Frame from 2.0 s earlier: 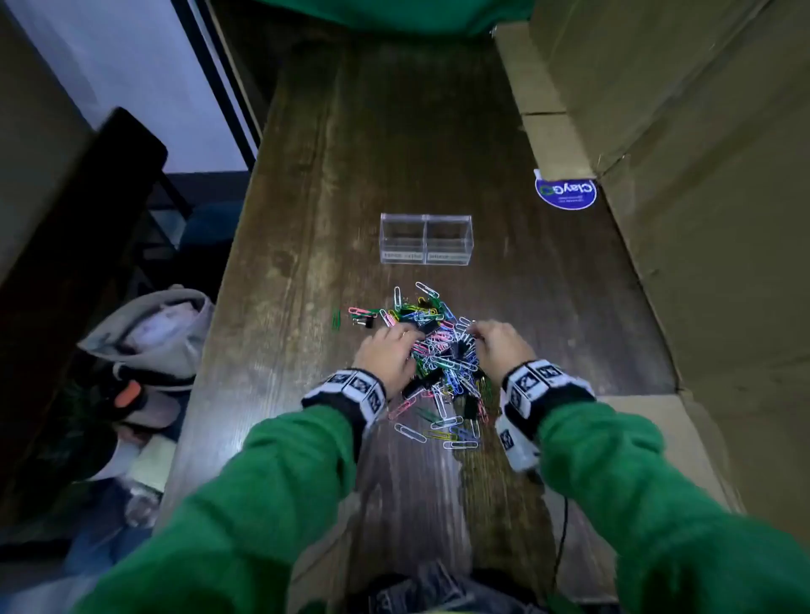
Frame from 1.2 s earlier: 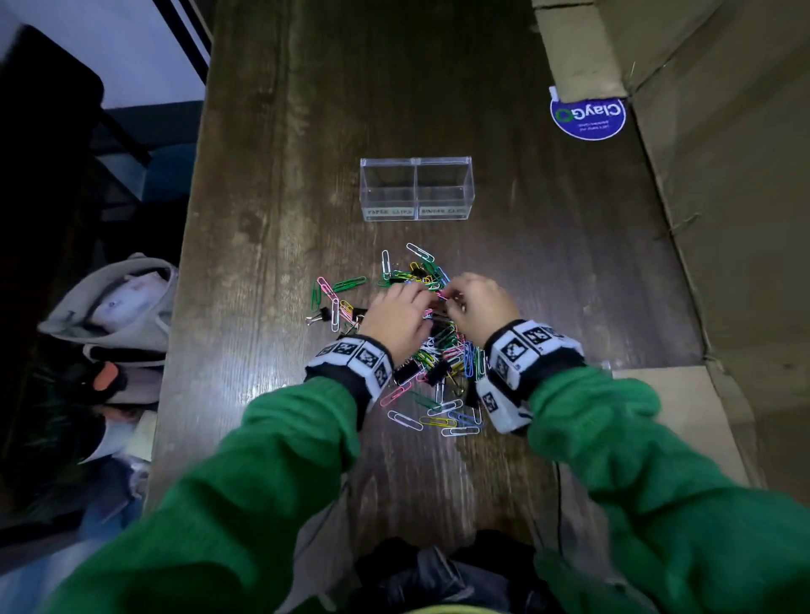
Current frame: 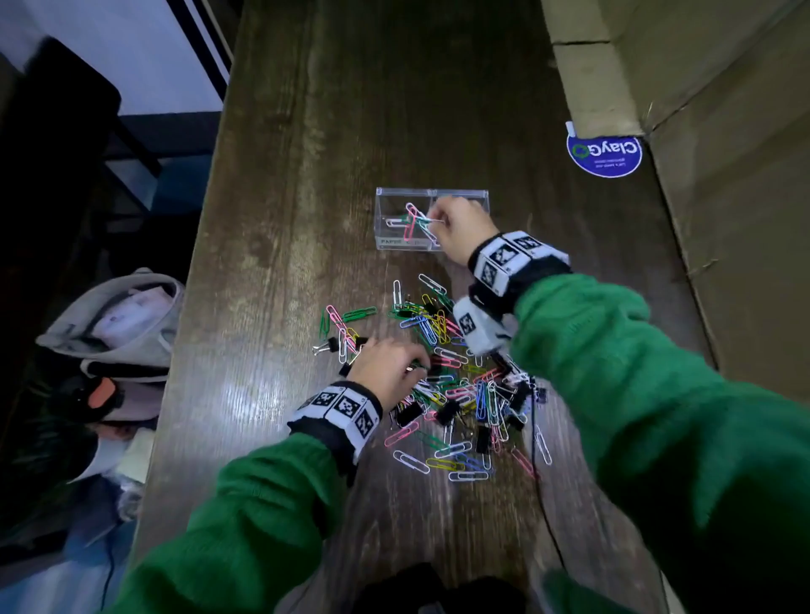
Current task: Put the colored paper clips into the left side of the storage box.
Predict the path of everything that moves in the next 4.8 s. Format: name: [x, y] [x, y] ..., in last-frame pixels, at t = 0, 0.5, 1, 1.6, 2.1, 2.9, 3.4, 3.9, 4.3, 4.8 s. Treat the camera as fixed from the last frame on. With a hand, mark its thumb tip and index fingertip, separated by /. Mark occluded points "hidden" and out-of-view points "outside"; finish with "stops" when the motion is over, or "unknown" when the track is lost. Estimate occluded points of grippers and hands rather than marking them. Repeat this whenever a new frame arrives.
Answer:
bunch of colored paper clips: hidden hidden [423, 282] [480, 291] [463, 311] [453, 309] [396, 212] [400, 223] hidden hidden
bunch of colored paper clips: hidden hidden hidden hidden [389, 301] [369, 290] [382, 316] [382, 306] [391, 220] [404, 222]
bunch of blue and yellow paper clips: hidden hidden hidden hidden hidden hidden hidden hidden [479, 322] [423, 271]
left hand: [428, 367]/[429, 365] [410, 201]/[406, 190] [413, 288]/[395, 286] [387, 278]/[389, 281] [402, 301]/[398, 303] [394, 294]/[381, 280] [397, 320]/[393, 304] [371, 295]/[375, 302] [397, 201]/[395, 210] [395, 229]/[402, 203]
right hand: [434, 222]/[428, 223] [464, 248]/[451, 249] [424, 289]/[428, 281] [466, 296]/[474, 301] [457, 322]/[462, 328] [452, 315]/[457, 322] [401, 206]/[403, 205] [423, 349]/[428, 319] [443, 346]/[432, 339] [439, 280]/[430, 280]

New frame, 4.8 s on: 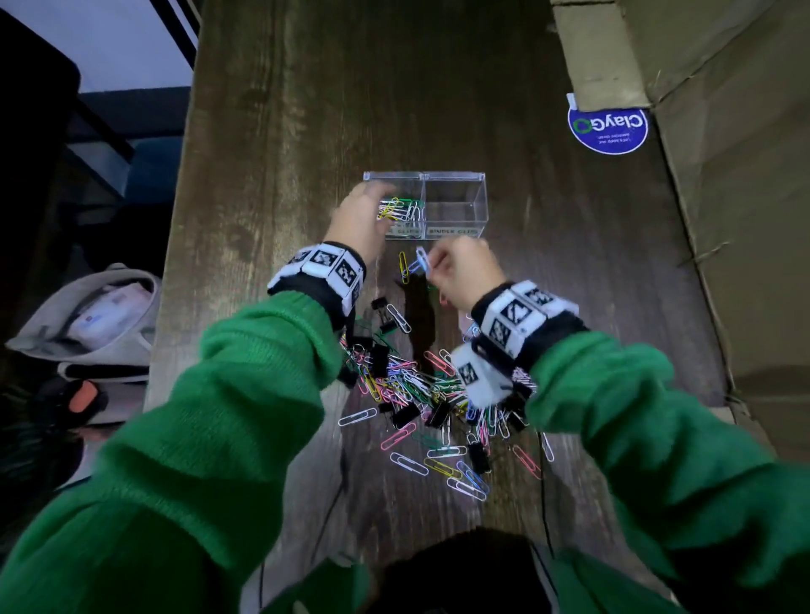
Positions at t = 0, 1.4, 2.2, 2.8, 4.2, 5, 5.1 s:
green paper clip: hidden [453, 303] [446, 246] hidden hidden hidden hidden
bunch of colored paper clips: hidden [411, 285] [416, 238] hidden hidden hidden hidden
bunch of white paper clips: hidden hidden hidden hidden [486, 313] [393, 226] [382, 245]
left hand: [385, 218]/[392, 189] [403, 295]/[411, 276] [396, 248]/[417, 240] [402, 317]/[407, 296] [409, 339]/[399, 326] [355, 307]/[354, 296] [351, 333]/[347, 319]
right hand: [434, 273]/[424, 273] [476, 305]/[466, 304] [466, 254]/[462, 249] [434, 266]/[419, 266] [492, 322]/[501, 318] [406, 226]/[396, 212] [408, 228]/[396, 209]

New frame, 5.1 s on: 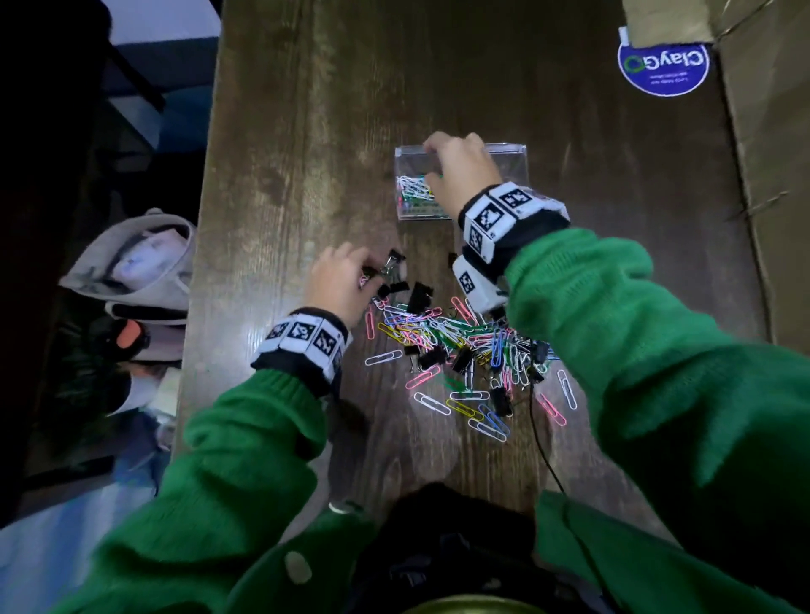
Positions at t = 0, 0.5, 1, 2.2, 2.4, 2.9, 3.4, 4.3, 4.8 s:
bunch of colored paper clips: hidden hidden hidden hidden [400, 293] [444, 204] [423, 181] hidden hidden
pink paper clip: hidden hidden [433, 236] [433, 236] [433, 236] [433, 236] [433, 236] [420, 247] [442, 275]
black binder clip: hidden [379, 278] [327, 296] hidden hidden [307, 307] stops
left hand: [380, 276]/[375, 263] [386, 288]/[380, 266] [348, 289]/[335, 286] [391, 264]/[388, 250] [377, 257]/[379, 251] [406, 287]/[388, 279] [405, 190]/[405, 192] [375, 309]/[353, 294] [354, 294]/[355, 283]
right hand: [441, 167]/[430, 148] [408, 288]/[403, 271] [397, 260]/[392, 257] [399, 270]/[412, 265] [400, 297]/[398, 279] [444, 203]/[447, 212] [458, 168]/[441, 144] [431, 247]/[427, 245] [441, 275]/[445, 277]

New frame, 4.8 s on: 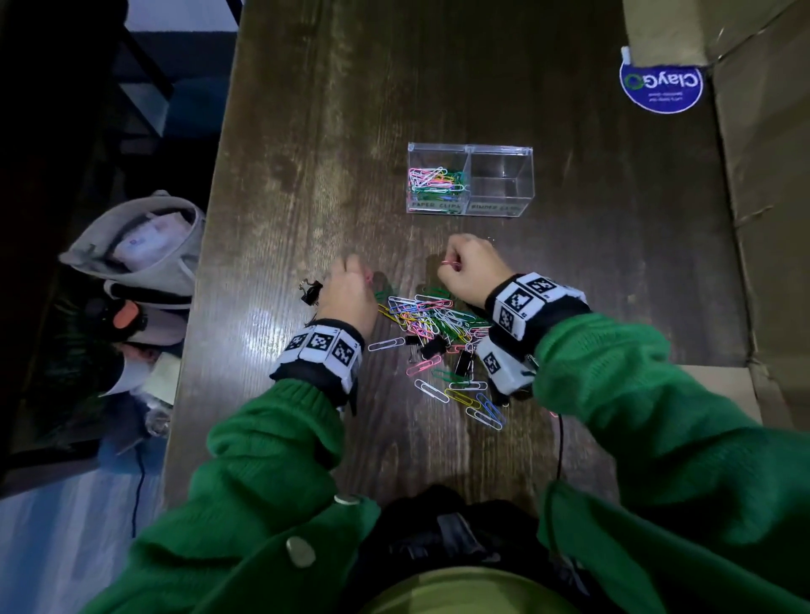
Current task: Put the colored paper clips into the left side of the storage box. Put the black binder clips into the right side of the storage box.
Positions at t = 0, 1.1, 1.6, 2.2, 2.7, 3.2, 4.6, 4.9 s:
pink paper clip: [449, 263] [450, 200] hidden hidden hidden hidden hidden hidden
bunch of blue and white paper clips: hidden [407, 292] [404, 230] [450, 182] hidden hidden hidden hidden
bunch of pink paper clips: hidden hidden hidden hidden hidden [482, 253] [434, 178] hidden
bunch of colored paper clips: hidden hidden hidden hidden [404, 319] [414, 291] [428, 220] [454, 184]
left hand: [361, 281]/[361, 271] [406, 292]/[398, 276] [392, 222]/[389, 220] [422, 199]/[433, 195] [397, 330]/[392, 319] [383, 292]/[395, 285] [432, 222]/[424, 211] [449, 182]/[442, 155]
right hand: [446, 267]/[450, 268] [444, 195]/[450, 194] [462, 203]/[439, 199] [445, 291]/[438, 279] [427, 310]/[429, 311] [497, 258]/[485, 243] [468, 167]/[443, 149] [514, 224]/[490, 219]

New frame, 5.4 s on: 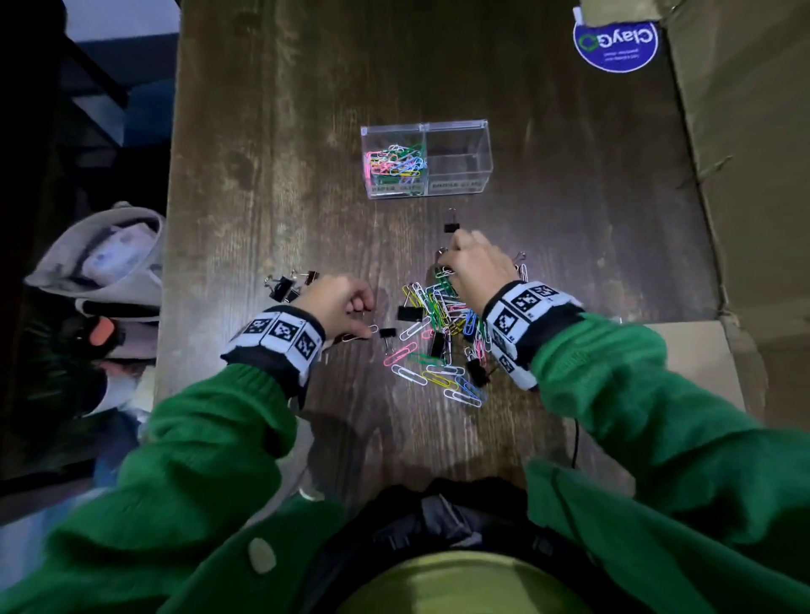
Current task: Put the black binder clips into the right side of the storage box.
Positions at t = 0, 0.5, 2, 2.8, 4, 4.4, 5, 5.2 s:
white paper clip: [362, 332] [393, 279] hidden hidden hidden hidden hidden hidden
bunch of green and white paper clips: [444, 263] [482, 258] [396, 153] hidden hidden hidden hidden hidden
bunch of colored paper clips: hidden hidden hidden hidden [454, 303] [452, 293] [392, 152] [395, 154]
bunch of yellow paper clips: hidden hidden hidden hidden hidden hidden [419, 288] [405, 178]
left hand: [371, 336]/[370, 312] [395, 280]/[398, 274] [396, 249]/[391, 248] [393, 296]/[410, 295] [422, 301]/[418, 299] [425, 316]/[420, 287] [398, 304]/[405, 291] [391, 196]/[397, 188]
right hand: [458, 267]/[439, 257] [490, 261]/[482, 252] [404, 151]/[391, 127] [436, 291]/[453, 294] [461, 308]/[467, 295] [463, 289]/[462, 295] [408, 149]/[397, 137] [464, 162]/[440, 155]

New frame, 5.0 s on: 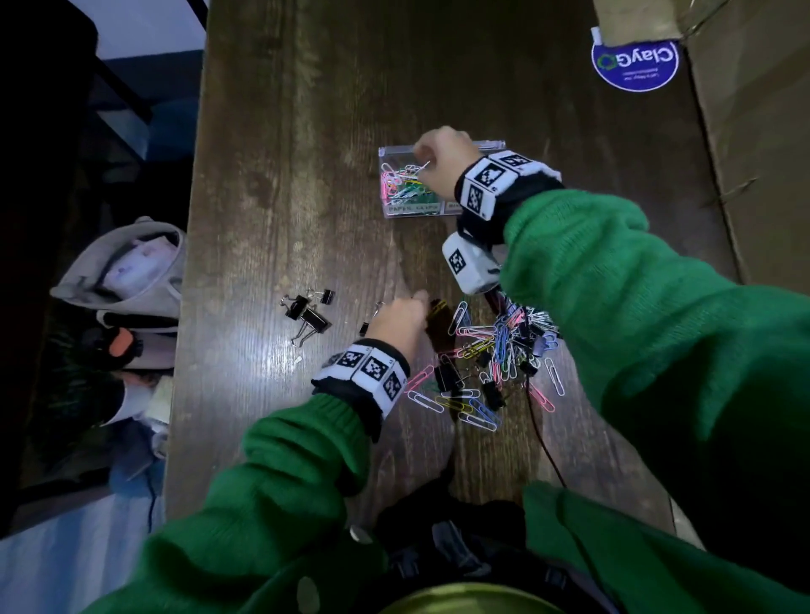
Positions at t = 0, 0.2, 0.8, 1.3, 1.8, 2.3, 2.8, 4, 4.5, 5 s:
bunch of yellow paper clips: [434, 308] [422, 200] [425, 176] [425, 176] [425, 176] [425, 176] hidden hidden hidden hidden
bunch of pink and white paper clips: hidden hidden hidden [449, 327] [451, 325] [450, 305] [424, 183] hidden hidden hidden
pink paper clip: [419, 379] [419, 379] [419, 379] [419, 379] [419, 379] [419, 379] [419, 379] [427, 357] [388, 316] [415, 380]
left hand: [412, 323]/[420, 310] [408, 217]/[413, 209] [454, 294]/[455, 290] [434, 306]/[431, 301] [456, 328]/[447, 316] [452, 303]/[445, 299] [422, 188]/[421, 167] [422, 360]/[423, 344] [385, 317]/[393, 310] [430, 412]/[418, 381]
right hand: [426, 170]/[414, 158] [482, 184]/[458, 176] [476, 289]/[463, 283] [478, 300]/[481, 289] [496, 321]/[488, 318] [481, 330]/[481, 334] [484, 344]/[474, 341] [456, 309]/[455, 298] [480, 310]/[465, 312] [447, 348]/[454, 329]

